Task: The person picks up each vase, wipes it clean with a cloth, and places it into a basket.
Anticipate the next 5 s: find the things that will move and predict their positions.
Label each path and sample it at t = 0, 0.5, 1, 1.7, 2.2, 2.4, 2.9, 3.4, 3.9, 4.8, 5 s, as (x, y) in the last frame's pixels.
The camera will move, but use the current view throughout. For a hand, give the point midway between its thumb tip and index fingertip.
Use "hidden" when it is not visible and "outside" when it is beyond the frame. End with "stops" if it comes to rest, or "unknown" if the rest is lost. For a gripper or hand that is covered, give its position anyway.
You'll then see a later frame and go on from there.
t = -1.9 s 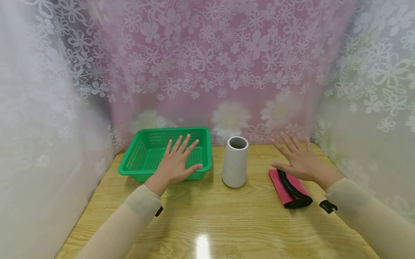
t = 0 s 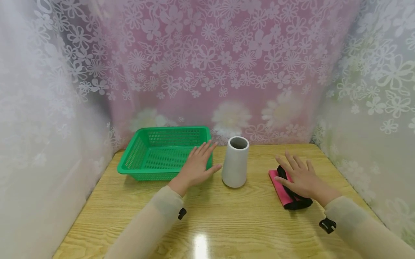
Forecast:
right hand: (279, 167) (280, 170) (280, 173) stops

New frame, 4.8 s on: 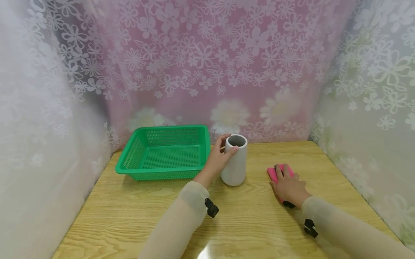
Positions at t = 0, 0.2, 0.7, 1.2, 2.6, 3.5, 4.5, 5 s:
pink and black cloth: (283, 182) (283, 183) (282, 184) (276, 174) (258, 154) (249, 151) (244, 150) (245, 152)
right hand: (277, 174) (278, 173) (279, 172) (272, 159) (263, 137) (254, 139) stops

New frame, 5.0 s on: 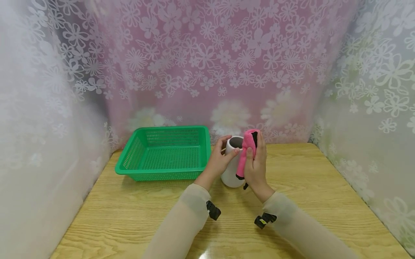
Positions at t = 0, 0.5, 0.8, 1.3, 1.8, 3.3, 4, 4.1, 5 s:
pink and black cloth: (246, 153) (248, 154) (248, 155) (248, 156) (248, 160) (247, 175) (249, 177) (250, 176) (259, 162)
right hand: (258, 139) (259, 140) (261, 141) (261, 141) (261, 144) (257, 158) (257, 161) (258, 160) (269, 140)

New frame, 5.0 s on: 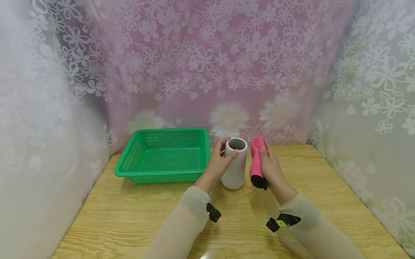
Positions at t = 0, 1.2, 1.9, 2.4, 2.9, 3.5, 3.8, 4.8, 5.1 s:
pink and black cloth: (257, 163) (249, 153) (244, 153) (244, 154) (245, 156) (246, 157) (246, 158) (246, 168) (246, 170)
right hand: (268, 141) (260, 138) (254, 140) (255, 140) (257, 140) (259, 142) (260, 142) (257, 150) (257, 154)

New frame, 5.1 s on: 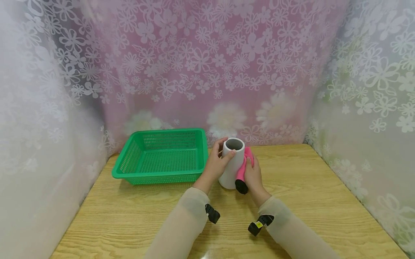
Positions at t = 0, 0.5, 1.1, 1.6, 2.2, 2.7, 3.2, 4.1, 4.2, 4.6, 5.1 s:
pink and black cloth: (243, 170) (244, 173) (244, 177) (244, 177) (245, 176) (250, 169) (254, 162) (247, 154) (246, 153) (241, 152) (240, 151)

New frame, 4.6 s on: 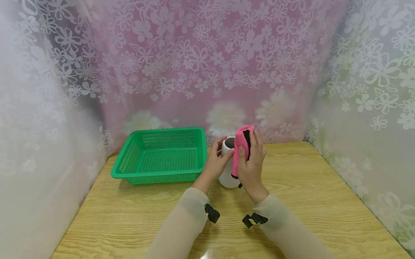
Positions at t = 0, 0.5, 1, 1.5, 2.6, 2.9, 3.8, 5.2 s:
pink and black cloth: (241, 151) (240, 150) (240, 151) (241, 152) (243, 161) (243, 165) (243, 173) (245, 175)
right hand: (250, 138) (250, 136) (251, 135) (254, 136) (254, 144) (254, 148) (253, 156) (252, 159)

